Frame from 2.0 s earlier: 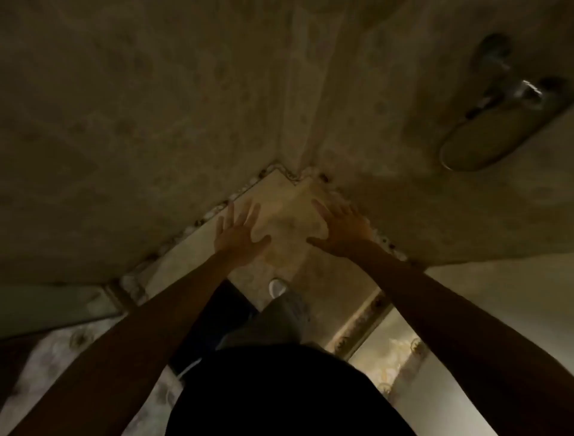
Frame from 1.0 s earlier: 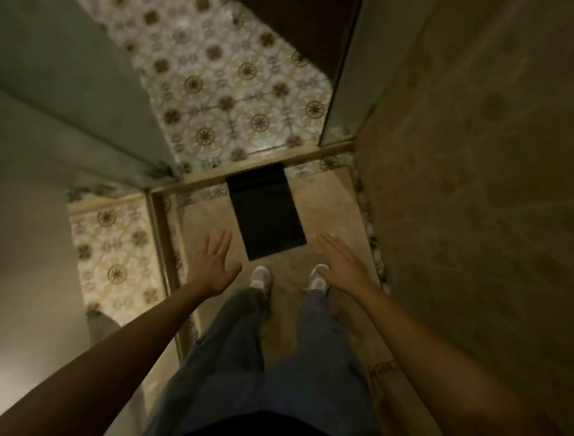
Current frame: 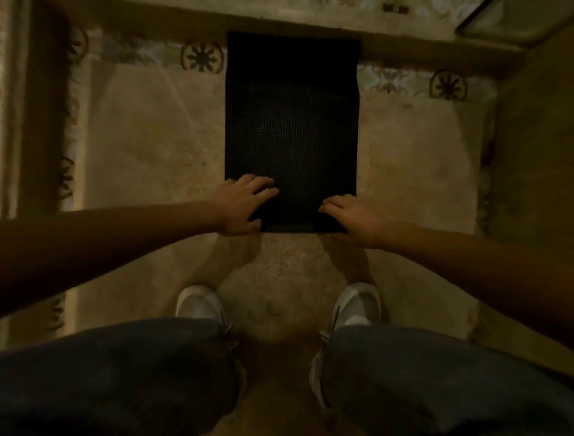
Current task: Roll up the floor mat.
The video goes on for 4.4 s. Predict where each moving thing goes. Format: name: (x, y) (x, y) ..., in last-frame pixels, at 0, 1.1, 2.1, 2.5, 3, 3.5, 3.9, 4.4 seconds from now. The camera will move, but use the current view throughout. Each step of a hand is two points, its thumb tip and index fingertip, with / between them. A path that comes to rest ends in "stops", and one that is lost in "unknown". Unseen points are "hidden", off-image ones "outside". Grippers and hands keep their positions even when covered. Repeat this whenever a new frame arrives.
black rubber floor mat: (292, 135) (291, 142) (288, 173) (287, 169) (288, 163) (288, 157) (289, 152) (289, 148)
left hand: (265, 221)/(278, 185) (260, 208)/(257, 203) (253, 255)/(268, 236) (260, 242)/(266, 225) (266, 232)/(270, 211) (275, 230)/(269, 203) (280, 210)/(277, 193) (277, 203)/(272, 181)
right hand: (335, 232)/(321, 207) (340, 204)/(331, 200) (321, 259)/(323, 240) (322, 242)/(316, 227) (326, 226)/(322, 209) (311, 223)/(315, 206) (311, 211)/(313, 187) (300, 197)/(310, 180)

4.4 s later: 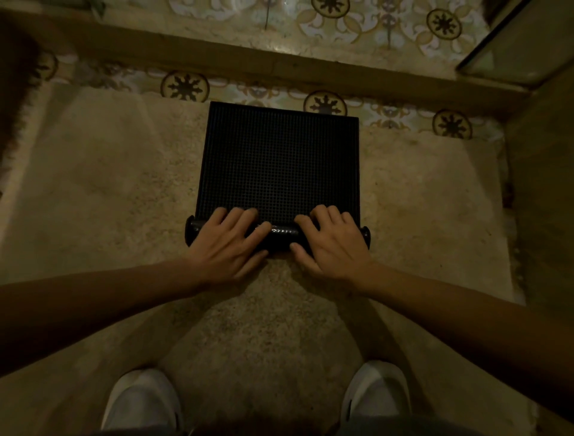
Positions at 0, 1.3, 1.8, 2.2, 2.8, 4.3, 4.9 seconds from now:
black rubber floor mat: (281, 182) (281, 161) (283, 156) (282, 155) (284, 141) (288, 121) (289, 129)
left hand: (264, 248)/(259, 221) (278, 185)/(264, 181) (274, 180)/(261, 167) (274, 164)/(260, 162) (274, 132)/(262, 131) (284, 103)/(268, 99) (265, 148)/(273, 105)
right hand: (294, 242)/(306, 221) (289, 187)/(302, 182) (293, 175)/(305, 171) (293, 146)/(306, 156) (301, 120)/(312, 132) (291, 134)/(308, 103) (310, 153)/(311, 109)

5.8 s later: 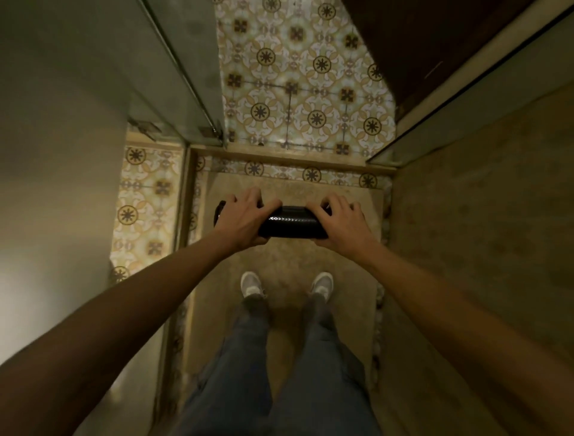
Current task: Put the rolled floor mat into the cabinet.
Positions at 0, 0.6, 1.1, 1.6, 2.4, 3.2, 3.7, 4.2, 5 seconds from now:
black rubber floor mat: (287, 221) (276, 218) (303, 125) outside outside outside outside outside outside
left hand: (264, 239)/(274, 205) (251, 241)/(261, 194) (273, 147)/(288, 102) outside outside outside outside outside outside
right hand: (313, 237)/(312, 205) (307, 241)/(306, 200) (329, 153)/(330, 113) (365, 1)/outside outside outside outside outside outside

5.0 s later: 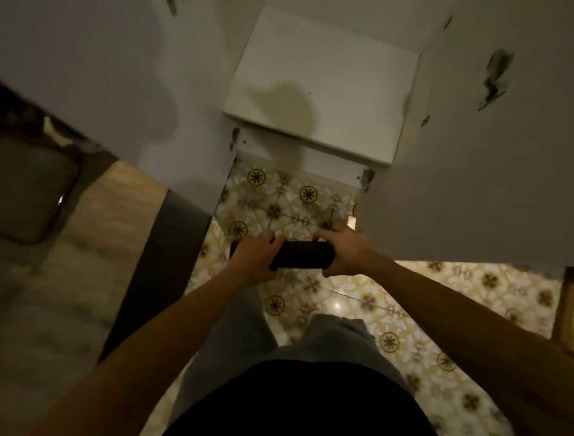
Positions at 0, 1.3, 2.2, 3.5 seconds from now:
black rubber floor mat: (296, 254) (274, 159) (271, 144) (274, 149)
left hand: (281, 272)/(283, 236) (265, 162)/(273, 145) (257, 147)/(264, 135) (267, 169)/(266, 138)
right hand: (323, 275)/(315, 243) (286, 173)/(286, 154) (284, 157)/(285, 137) (285, 168)/(289, 142)

